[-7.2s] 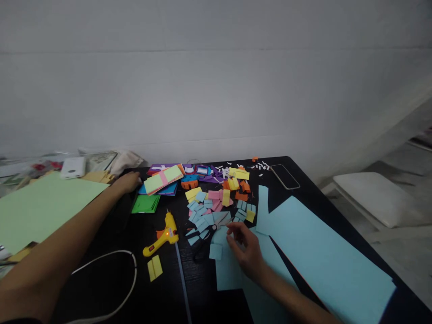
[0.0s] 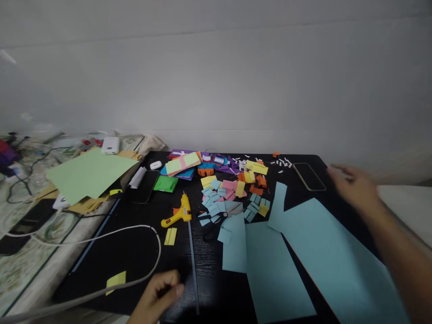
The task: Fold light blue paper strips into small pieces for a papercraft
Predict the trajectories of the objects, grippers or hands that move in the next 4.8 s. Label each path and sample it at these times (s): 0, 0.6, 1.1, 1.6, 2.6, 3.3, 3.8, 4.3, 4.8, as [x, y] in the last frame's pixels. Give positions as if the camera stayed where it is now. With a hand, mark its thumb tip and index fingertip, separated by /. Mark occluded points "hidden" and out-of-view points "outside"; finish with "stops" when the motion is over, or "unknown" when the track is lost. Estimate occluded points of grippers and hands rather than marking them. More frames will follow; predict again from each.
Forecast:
left hand: [182, 282]/[167, 301] [177, 263]/[166, 283] [178, 260]/[168, 282] [180, 261]/[170, 283] [198, 264]/[199, 285] [214, 250]/[224, 249] [220, 245]/[224, 236] [212, 211]/[207, 198] [231, 249]/[235, 228]

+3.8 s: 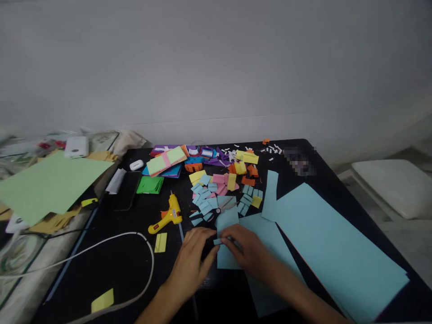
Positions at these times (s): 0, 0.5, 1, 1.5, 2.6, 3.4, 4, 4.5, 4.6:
light blue paper strip: [227, 229] [227, 229] [235, 244] [213, 265] [193, 215] [197, 225] [193, 232] stops
left hand: [214, 246]/[217, 236] [202, 212]/[196, 198] [226, 248]/[228, 226] [200, 239]/[213, 237] [220, 194]/[214, 211] [220, 198]/[222, 194] stops
right hand: [223, 238]/[219, 241] [243, 232]/[240, 226] [237, 229]/[231, 221] [227, 262]/[221, 259] [214, 193]/[213, 178] [219, 191]/[223, 182] [219, 192]/[221, 183] [220, 190]/[222, 186] [220, 191]/[224, 186]

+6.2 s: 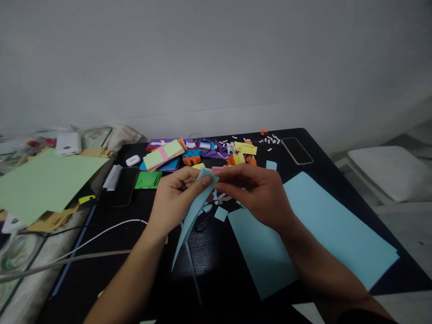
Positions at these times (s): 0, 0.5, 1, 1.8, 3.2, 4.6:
light blue paper strip: [191, 216] [191, 216] [190, 220] [192, 219] [195, 217] [225, 188]
left hand: [212, 178]/[210, 183] [212, 178]/[208, 186] [215, 184]/[212, 189] [216, 183]/[211, 192] [205, 173]/[208, 188] [194, 170]/[192, 175]
right hand: [214, 187]/[213, 173] [215, 185]/[214, 174] [215, 187]/[215, 179] [216, 187]/[215, 180] [216, 179]/[219, 181] [224, 179]/[221, 175]

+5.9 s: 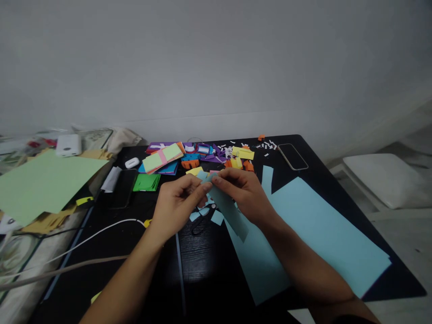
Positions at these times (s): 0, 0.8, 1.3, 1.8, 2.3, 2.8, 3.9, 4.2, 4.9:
light blue paper strip: [228, 210] [228, 212] [227, 209] [231, 236] [231, 256] [223, 248] stops
left hand: [211, 184]/[205, 197] [207, 181]/[204, 196] [203, 179]/[202, 196] [204, 203]/[203, 215] [210, 230]/[207, 238] [198, 233]/[197, 242] [211, 251]/[216, 248] [211, 247]/[215, 246] [209, 244]/[210, 246]
right hand: [210, 178]/[212, 186] [210, 177]/[212, 187] [207, 181]/[212, 192] [206, 212]/[212, 220] [208, 237]/[212, 244] [228, 243]/[233, 250] [230, 244]/[224, 240] [230, 241]/[228, 241] [234, 237]/[231, 240]

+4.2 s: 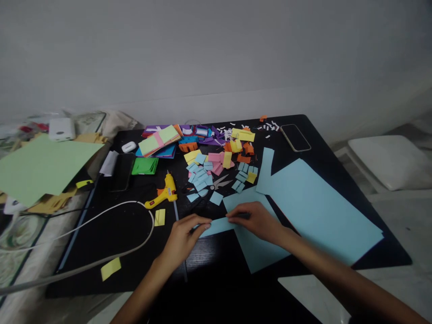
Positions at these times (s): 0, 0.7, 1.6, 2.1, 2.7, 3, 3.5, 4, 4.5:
large light blue paper sheet: [257, 236] [257, 236] [256, 222] [267, 208] [266, 216] stops
left hand: [209, 224]/[213, 223] [207, 222]/[209, 224] [209, 242]/[219, 226] [224, 248]/[227, 227] [196, 257]/[198, 236] [194, 258]/[194, 237] [193, 256]/[194, 238] [189, 253]/[193, 237] [205, 233]/[207, 236]
right hand: [227, 219]/[226, 219] [232, 216]/[228, 218] [256, 233]/[241, 225] [250, 232]/[241, 222] [233, 234]/[229, 228] [218, 229]/[220, 229] [224, 228]/[226, 234] [250, 220]/[253, 229] [222, 230]/[222, 233]

